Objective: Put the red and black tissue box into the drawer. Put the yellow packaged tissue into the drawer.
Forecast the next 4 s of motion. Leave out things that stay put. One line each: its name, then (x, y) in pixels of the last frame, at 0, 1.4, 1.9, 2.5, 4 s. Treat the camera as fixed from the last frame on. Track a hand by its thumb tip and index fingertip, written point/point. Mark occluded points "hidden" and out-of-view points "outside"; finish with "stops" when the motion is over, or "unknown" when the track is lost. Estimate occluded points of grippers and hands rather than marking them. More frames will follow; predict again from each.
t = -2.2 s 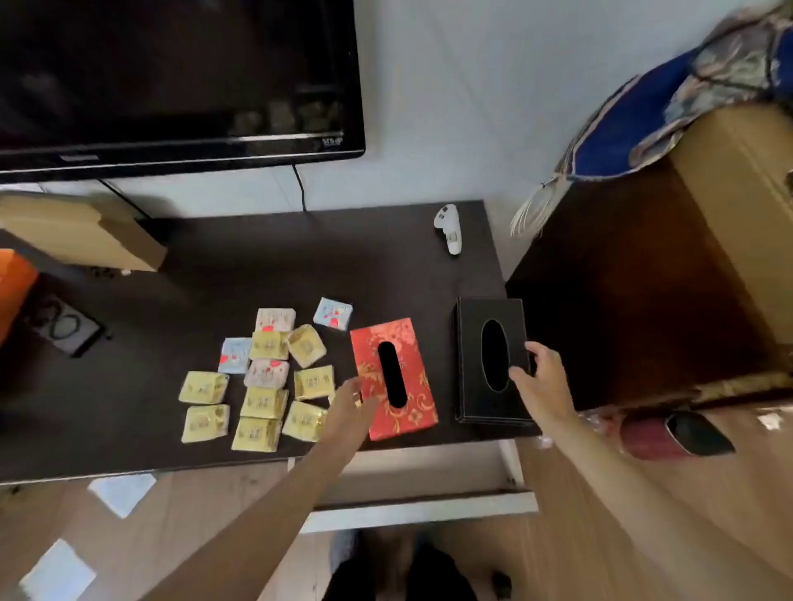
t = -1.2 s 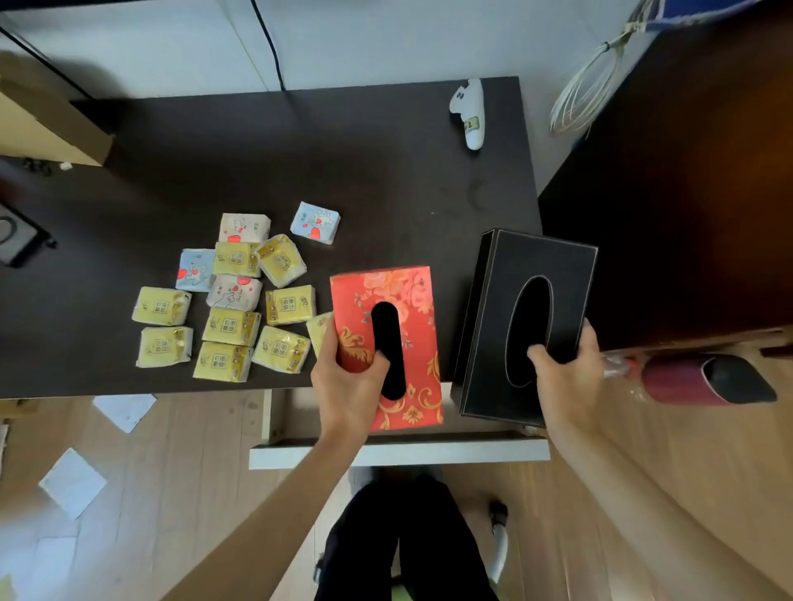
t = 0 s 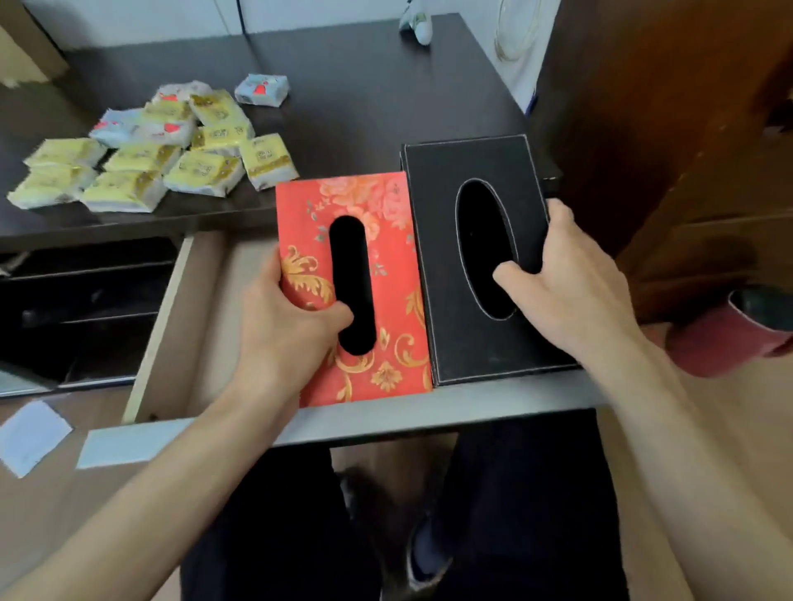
red floral tissue box: (354, 288) (377, 370) (380, 380) (368, 402) (161, 327)
black leather tissue box: (486, 258) (503, 349) (505, 353) (503, 374) (220, 248)
yellow tissue pack: (204, 172) (204, 172) (204, 172) (204, 172) (227, 196)
yellow tissue pack: (268, 160) (268, 160) (268, 160) (268, 160) (285, 184)
left hand: (345, 315)/(334, 268) (382, 307)/(375, 282) (393, 299)/(376, 297) (382, 311)/(372, 301) (234, 215)/(222, 201)
right hand: (498, 264)/(533, 211) (490, 304)/(474, 242) (496, 300)/(473, 241) (477, 283)/(471, 242) (280, 209)/(293, 187)

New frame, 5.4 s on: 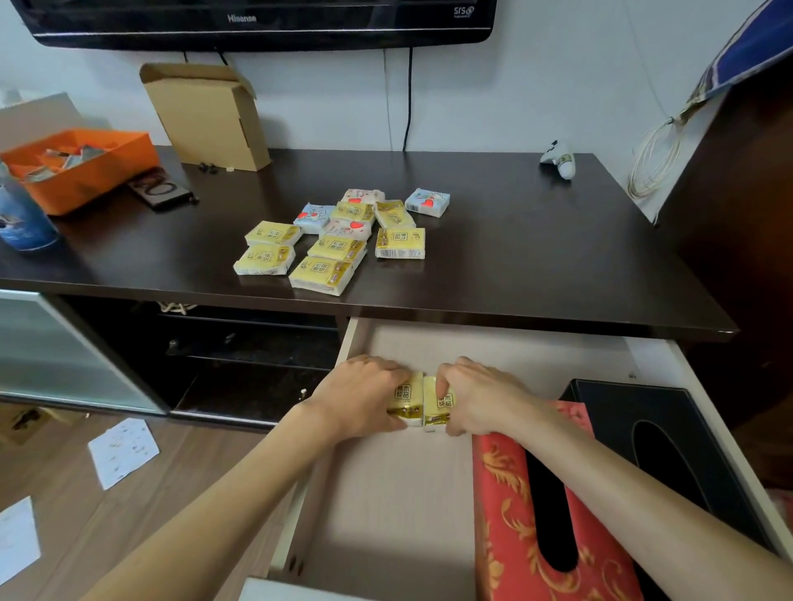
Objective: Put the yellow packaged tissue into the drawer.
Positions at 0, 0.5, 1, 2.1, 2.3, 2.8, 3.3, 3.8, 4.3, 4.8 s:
yellow tissue pack: (322, 274) (322, 274) (322, 274) (402, 282) (405, 283) (389, 375) (394, 445) (401, 458) stops
yellow tissue pack: (400, 243) (400, 243) (400, 243) (463, 263) (463, 268) (453, 370) (444, 448) (446, 460) stops
left hand: (407, 418)/(407, 377) (410, 420)/(410, 371) (373, 327)/(376, 308) (405, 300)/(396, 291) (412, 299)/(402, 287) (394, 410)/(401, 342) (397, 478)/(405, 422) (410, 491)/(411, 432) (408, 454)/(407, 404) (409, 453)/(411, 407)
right hand: (453, 429)/(440, 394) (445, 425)/(438, 388) (433, 329)/(424, 328) (452, 274)/(481, 267) (459, 285)/(480, 270) (451, 408)/(463, 357) (448, 476)/(434, 429) (433, 470)/(430, 432) (442, 465)/(444, 413) (440, 464)/(450, 421)

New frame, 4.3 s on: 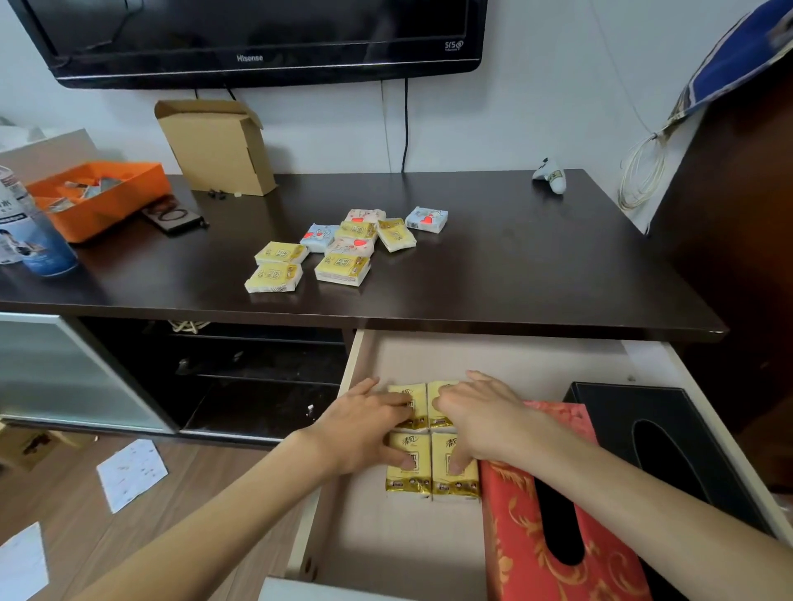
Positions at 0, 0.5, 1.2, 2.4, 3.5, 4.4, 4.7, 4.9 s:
yellow tissue pack: (274, 278) (274, 278) (283, 273) (366, 293) (402, 532) stops
yellow tissue pack: (342, 269) (342, 269) (340, 266) (416, 299) (453, 534) stops
left hand: (416, 460)/(413, 412) (417, 459)/(417, 415) (293, 286)/(287, 266) (372, 306)/(355, 302) (404, 566)/(425, 498) (400, 521)/(414, 449) (406, 518)/(415, 437) (411, 499)/(415, 406)
right hand: (449, 469)/(449, 419) (447, 468)/(456, 426) (348, 281)/(341, 250) (411, 318)/(421, 299) (438, 580)/(437, 507) (454, 546)/(460, 475) (430, 525)/(447, 452) (422, 431)/(441, 418)

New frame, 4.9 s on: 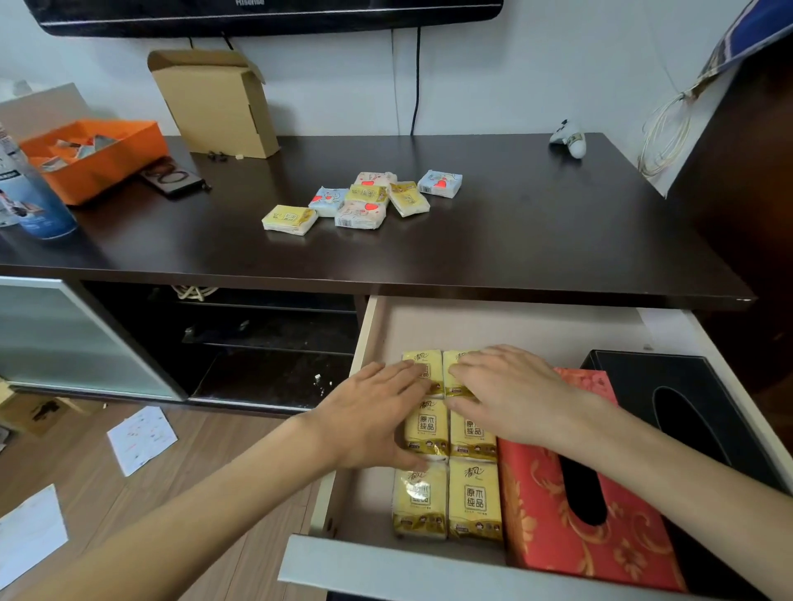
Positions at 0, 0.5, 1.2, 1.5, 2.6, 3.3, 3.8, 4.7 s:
yellow tissue pack: (289, 219) (289, 219) (296, 222) (300, 223) (404, 262) (421, 270) (415, 347) (424, 367)
yellow tissue pack: (408, 198) (408, 198) (408, 198) (408, 201) (463, 259) (467, 270) (477, 341) (468, 370)
left hand: (429, 463)/(431, 373) (444, 448)/(442, 378) (323, 220)/(317, 203) (311, 239)/(301, 229) (411, 283)/(410, 237) (428, 289)/(430, 241) (423, 377)/(433, 320) (435, 391)/(442, 335)
right hand: (440, 397)/(458, 385) (462, 385)/(476, 390) (407, 223)/(407, 202) (395, 227)/(401, 212) (459, 271)/(475, 264) (469, 293)/(480, 269) (479, 368)/(495, 342) (460, 368)/(461, 362)

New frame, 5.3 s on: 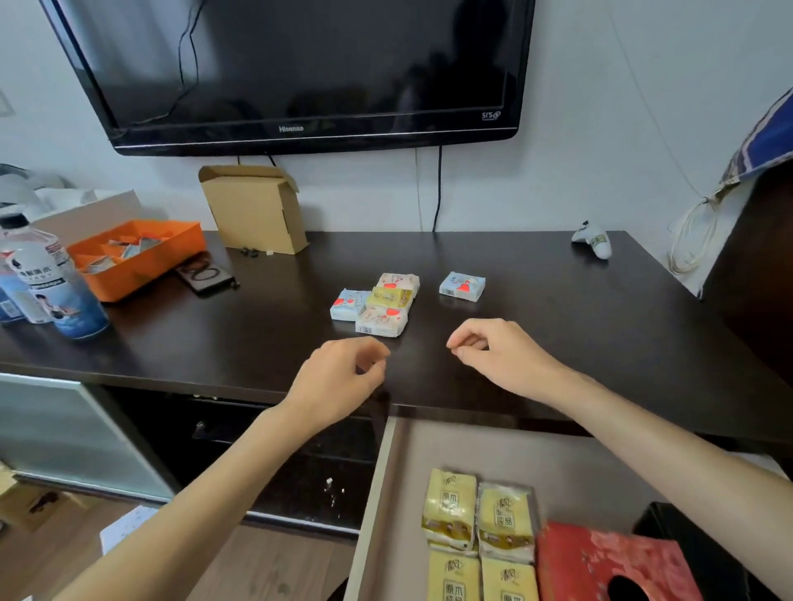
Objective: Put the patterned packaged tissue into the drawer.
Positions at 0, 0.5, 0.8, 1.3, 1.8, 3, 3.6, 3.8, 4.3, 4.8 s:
pink patterned tissue pack: (382, 320) (388, 324) (386, 335) (434, 363) (435, 370) (443, 373) (449, 544) (441, 586) (451, 597) outside
pink patterned tissue pack: (398, 283) (391, 281) (425, 297) (501, 349) (509, 370) (507, 387) (522, 542) (507, 564) (511, 597) outside
left hand: (382, 363)/(389, 355) (389, 344)/(391, 325) (387, 355)/(391, 341) (435, 381)/(426, 386) (430, 387)/(442, 359) (449, 394)/(438, 342) (454, 594)/(454, 486) outside/(458, 530) outside/(467, 540) outside/(469, 547)
right hand: (462, 350)/(448, 350) (420, 306)/(398, 276) (448, 321)/(430, 298) (484, 371)/(518, 365) (500, 369)/(508, 350) (503, 417)/(499, 371) (526, 597)/(510, 503) outside/(487, 506) outside/(489, 541) outside/(484, 546)

